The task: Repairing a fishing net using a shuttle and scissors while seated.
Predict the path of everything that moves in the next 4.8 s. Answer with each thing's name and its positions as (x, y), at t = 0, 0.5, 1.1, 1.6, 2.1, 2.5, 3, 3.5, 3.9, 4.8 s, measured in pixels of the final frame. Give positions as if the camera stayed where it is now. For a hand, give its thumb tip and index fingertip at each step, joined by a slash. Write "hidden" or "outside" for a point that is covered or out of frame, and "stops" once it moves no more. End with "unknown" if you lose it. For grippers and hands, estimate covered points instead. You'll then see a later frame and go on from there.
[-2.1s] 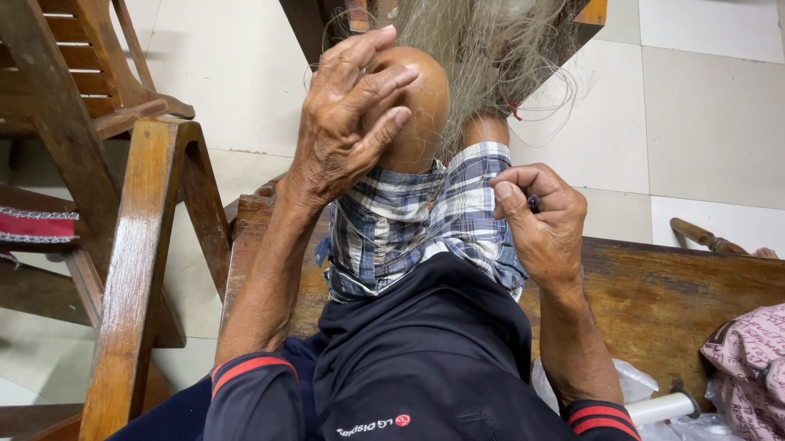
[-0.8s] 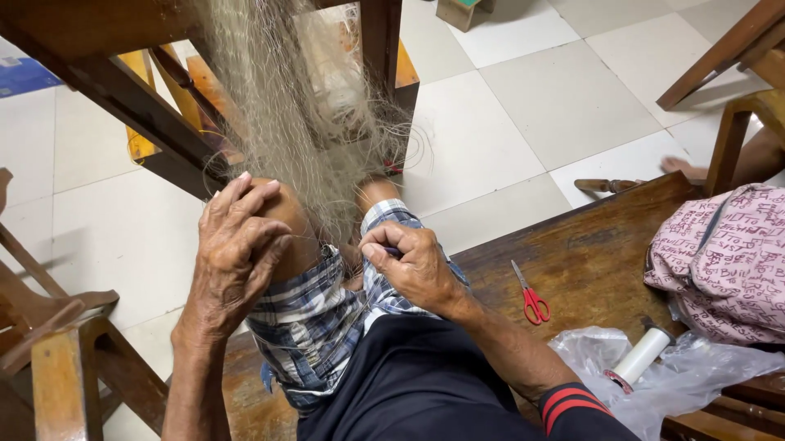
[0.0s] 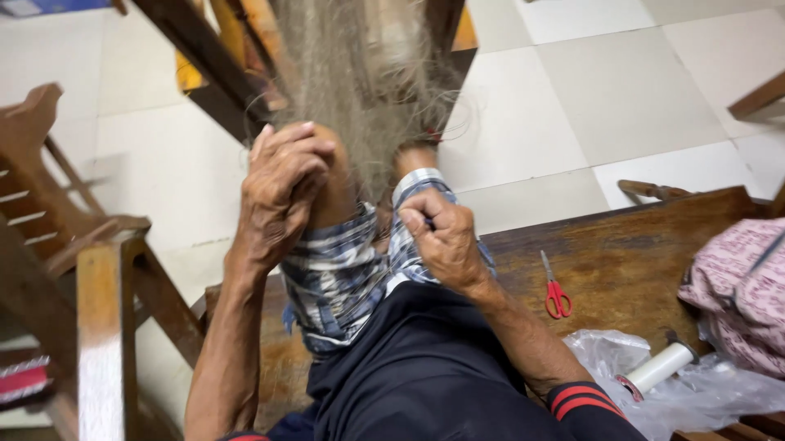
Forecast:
purple netting shuttle: hidden hidden hidden (407, 229) (398, 252) (389, 273) (313, 316) (313, 316) (315, 319) (308, 325)
left hand: (329, 176)/(325, 177) (327, 172)/(323, 174) (328, 166)/(324, 170) (324, 172)/(316, 171) (360, 261)/(342, 232) (385, 285)/(383, 269) (295, 317)/(307, 308) (313, 320)/(325, 312) (316, 327)/(326, 317) (301, 325)/(306, 314)
right hand: (408, 206)/(401, 214) (390, 220)/(385, 229) (381, 216)/(377, 230) (381, 223)/(384, 207) (395, 248)/(384, 208) (407, 293)/(375, 229) (390, 254)/(387, 221) (379, 258)/(370, 228) (532, 259)/(562, 245) (542, 286)/(560, 275)

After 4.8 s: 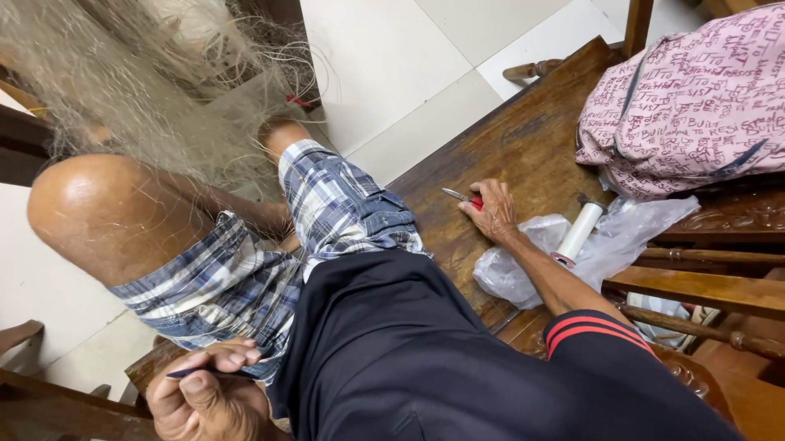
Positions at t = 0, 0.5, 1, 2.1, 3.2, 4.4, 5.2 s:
purple netting shuttle: (202, 372) (224, 354) (214, 349) hidden outside outside hidden
red-handled scissors: (472, 201) (479, 203) (384, 192) (292, 353) (224, 274) (256, 260) (230, 252)
left hand: (190, 379)/(198, 361) (223, 361)/(227, 349) (216, 353)/(228, 340) (248, 355)/(259, 354) outside/(239, 401) outside/(251, 394) (34, 160)/(73, 190)
right hand: (458, 204)/(470, 187) (472, 211)/(485, 206) (383, 204)/(382, 196) (316, 341)/(300, 356) (271, 270)/(248, 281) (292, 272)/(272, 262) (265, 290)/(237, 243)

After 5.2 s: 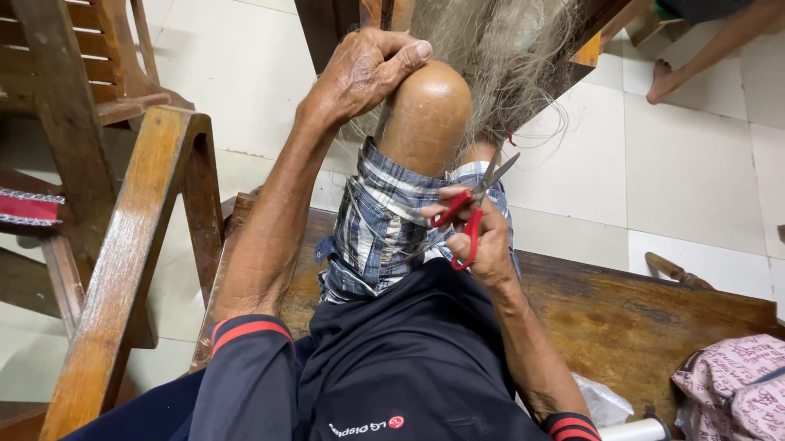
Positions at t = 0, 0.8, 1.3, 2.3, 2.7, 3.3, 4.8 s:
purple netting shuttle: hidden (372, 65) (326, 81) (305, 211) (312, 220) (318, 220) (121, 214)
red-handled scissors: (473, 201) (453, 216) (450, 230) (587, 326) (579, 328) (585, 325) (585, 325)
nylon fishing net: (497, 55) (497, 55) (497, 55) (497, 55) (497, 55) (497, 55) (496, 86)
left hand: (430, 47)/(408, 77) (390, 63)/(370, 68) (345, 73)/(346, 80) (320, 205)/(328, 206) (329, 213)/(331, 217) (339, 218)/(338, 220) (115, 179)/(128, 198)
right hand: (449, 242)/(445, 194) (424, 249)/(433, 197) (409, 258)/(429, 200) (574, 336)/(587, 334) (567, 338)/(573, 341) (505, 276)/(500, 282) (621, 198)/(619, 191)

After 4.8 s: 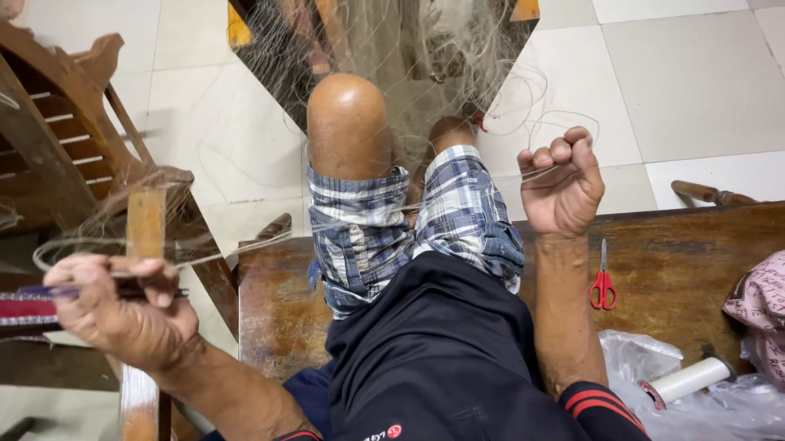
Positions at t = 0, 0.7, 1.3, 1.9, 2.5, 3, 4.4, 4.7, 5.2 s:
purple netting shuttle: (98, 292) (171, 252) (188, 245) (361, 283) (393, 269) (362, 233) (263, 225) (201, 236) (130, 266)
nylon fishing net: (405, 74) (407, 104) (412, 77) (421, 90) (415, 95) (424, 93) (423, 123) (421, 119) (419, 107)
left hand: (83, 263)/(102, 276) (162, 225)/(173, 236) (193, 227)/(200, 226) (386, 277)/(406, 271) (411, 258)/(426, 260) (371, 217)/(390, 225) (254, 198)/(275, 201) (184, 211)/(208, 209) (102, 243)/(132, 240)
right hand: (580, 140)/(575, 133) (560, 163)/(550, 148) (483, 214)/(471, 210) (437, 208)/(396, 202) (435, 212)/(404, 188) (430, 216)/(416, 205) (526, 210)/(508, 222) (529, 211)/(513, 225) (520, 217)/(503, 230)

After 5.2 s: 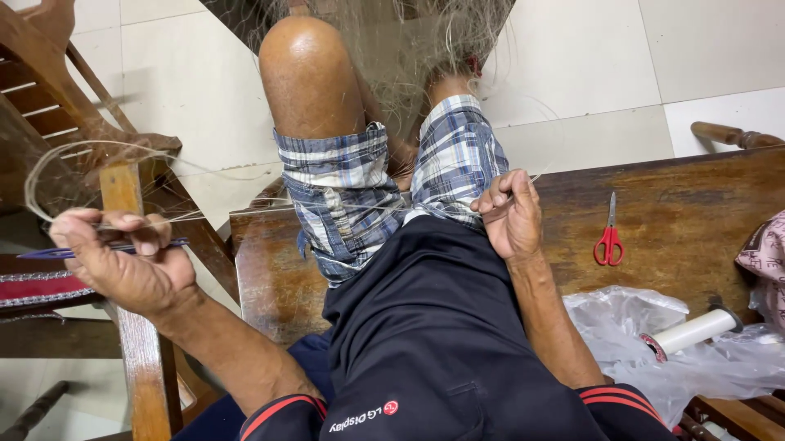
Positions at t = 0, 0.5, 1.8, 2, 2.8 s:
purple netting shuttle: (98, 250) (45, 226) (266, 12) (235, 8) (118, 182)
nylon fishing net: (399, 49) (405, 45) (401, 4) stops
left hand: (61, 228)/(96, 222) outside/(14, 194) (264, 9)/(273, 16) (220, 27)/(238, 1) (153, 141)/(185, 162)
right hand: (523, 172)/(505, 187) (515, 189)/(495, 202) (483, 209)/(469, 206) (500, 200)/(486, 197) (379, 220)/(361, 221)

